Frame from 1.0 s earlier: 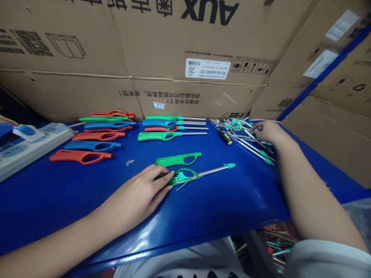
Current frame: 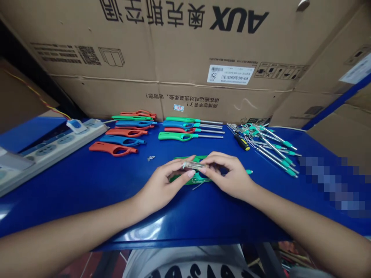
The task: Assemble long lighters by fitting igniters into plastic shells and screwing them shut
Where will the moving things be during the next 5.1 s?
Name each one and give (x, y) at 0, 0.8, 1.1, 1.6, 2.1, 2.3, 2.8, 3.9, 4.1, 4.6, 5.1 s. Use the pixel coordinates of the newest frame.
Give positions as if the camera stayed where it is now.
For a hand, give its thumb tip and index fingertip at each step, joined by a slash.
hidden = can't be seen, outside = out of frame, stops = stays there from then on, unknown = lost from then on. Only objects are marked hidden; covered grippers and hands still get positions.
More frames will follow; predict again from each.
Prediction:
small clear lighter gas cartridge: (194, 165) (188, 167) (186, 176) (187, 180) (188, 178) (188, 179) (188, 179) (188, 178) (188, 176) (193, 175) (194, 175)
left hand: (194, 173)/(200, 164) (196, 170)/(189, 175) (194, 178)/(192, 177) (196, 182)/(197, 180) (196, 181)/(197, 180) (196, 182)/(197, 180) (196, 182)/(196, 181) (197, 183)/(197, 182) (197, 180)/(196, 178) (197, 179)/(199, 177) (197, 178)/(200, 177)
right hand: (201, 168)/(199, 168) (201, 171)/(205, 171) (203, 186)/(204, 185) (203, 180)/(200, 182) (201, 176)/(202, 177) (201, 176)/(202, 177) (201, 177)/(201, 178) (200, 179)/(203, 178) (202, 176)/(205, 176) (200, 175)/(202, 176) (198, 177)/(203, 177)

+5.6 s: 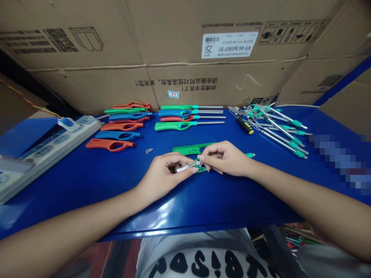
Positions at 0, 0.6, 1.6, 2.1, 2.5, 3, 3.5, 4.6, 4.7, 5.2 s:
green lighter shell with igniter and metal tube: (201, 168) (201, 168) (197, 166) (193, 168) (193, 169) (193, 169) (197, 166) stops
small clear lighter gas cartridge: (187, 167) (192, 163) (180, 170) (184, 169) (184, 168) (185, 168) hidden hidden hidden hidden
left hand: (197, 169)/(195, 167) (196, 166)/(198, 165) (185, 176)/(185, 171) (184, 174)/(187, 172) (184, 172)/(188, 173) (185, 172)/(188, 175) (189, 180)/(197, 173) (191, 179)/(199, 172) (191, 179)/(199, 172) (188, 174)/(199, 172)
right hand: (195, 163)/(205, 167) (195, 163)/(202, 164) (199, 152)/(198, 157) (203, 174)/(191, 173) (203, 175)/(190, 173) (204, 176)/(191, 175) (212, 169)/(211, 169) (211, 166)/(210, 168) stops

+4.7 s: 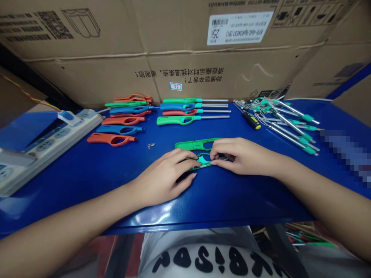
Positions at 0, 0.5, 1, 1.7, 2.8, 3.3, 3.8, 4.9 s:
left hand: (194, 175)/(203, 168) (192, 170)/(203, 168) (191, 170)/(202, 167) (193, 169)/(198, 158) (193, 174)/(206, 167) stops
right hand: (216, 162)/(214, 164) (217, 161)/(214, 164) (213, 162)/(206, 160) (216, 148)/(210, 147) (213, 163)/(211, 166) stops

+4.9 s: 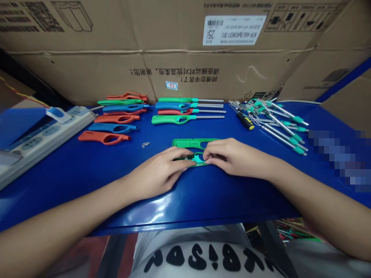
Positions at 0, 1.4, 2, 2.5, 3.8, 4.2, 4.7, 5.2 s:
green lighter shell with igniter and metal tube: (199, 160) (197, 161) (195, 163) (194, 163) (192, 157) (192, 154) (194, 149) (190, 156)
green shell cover half: (194, 143) (193, 149) (192, 159) (191, 159) (190, 154) (190, 151) (191, 146) (186, 155)
left hand: (186, 168)/(199, 165) (181, 157)/(190, 146) (181, 168)/(185, 160) (179, 167)/(184, 161) (181, 162)/(182, 154) (180, 159)/(182, 154) (182, 156)/(183, 148) (188, 147)/(180, 166)
right hand: (207, 160)/(206, 164) (207, 142)/(201, 139) (203, 166)/(196, 155) (201, 166)/(196, 155) (203, 159)/(201, 153) (204, 156)/(202, 151) (207, 149)/(211, 147) (201, 162)/(194, 148)

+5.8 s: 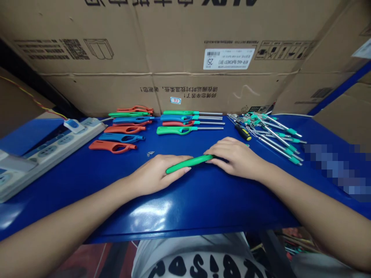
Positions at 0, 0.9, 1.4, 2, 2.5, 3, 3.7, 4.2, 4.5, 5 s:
green lighter shell with igniter and metal tube: (194, 162) (190, 151) (193, 161) (191, 164) (192, 167) (193, 170) (197, 161) (181, 125) (182, 125) (186, 126)
green shell cover half: (190, 161) (185, 152) (189, 160) (187, 163) (187, 166) (190, 170) (194, 161) (175, 123) (178, 124) (184, 125)
left hand: (189, 172)/(197, 160) (179, 160)/(182, 152) (184, 168)/(190, 159) (188, 171)/(185, 176) (191, 172)/(187, 183) (188, 177)/(190, 178) (195, 168)/(198, 171) (182, 131)/(182, 122) (182, 129)/(181, 122) (182, 133)/(185, 127)
right hand: (207, 161)/(203, 157) (227, 142)/(226, 141) (206, 161)/(202, 151) (208, 162)/(204, 160) (211, 163)/(205, 163) (212, 164)/(205, 163) (213, 160)/(210, 158) (215, 144)/(210, 130) (214, 146)/(209, 137) (210, 153)/(204, 145)

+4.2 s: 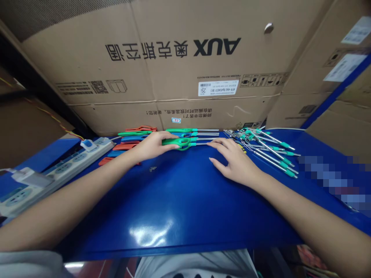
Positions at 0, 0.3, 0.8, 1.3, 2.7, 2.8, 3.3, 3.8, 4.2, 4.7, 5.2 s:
green shell cover half: (176, 141) (179, 141) (183, 142) (184, 142) (178, 146) stops
blue shell half: (133, 139) (133, 139) (133, 139) (133, 139) (161, 128) (180, 136) (205, 167) (201, 163) (210, 149) (204, 171) (202, 187)
blue shell half: hidden hidden hidden hidden (162, 130) (181, 139) (209, 200) (208, 189) (210, 190) (182, 176) (197, 169)
left hand: (181, 148)/(182, 139) (182, 145)/(181, 139) (182, 149)/(185, 143) (183, 149)/(185, 143) (158, 132)/(154, 134) (176, 143)/(172, 144) (206, 184)/(204, 182) (198, 198)/(200, 191) (196, 191)/(196, 194) (191, 181)/(191, 180) (193, 178)/(190, 184)
right hand: (211, 158)/(206, 146) (211, 161)/(206, 153) (208, 167)/(202, 160) (208, 167)/(202, 160) (211, 160)/(206, 146) (210, 165)/(208, 141) (210, 178)/(202, 168) (215, 172)/(216, 171) (220, 147)/(225, 151) (215, 162)/(222, 165) (211, 172)/(226, 175)

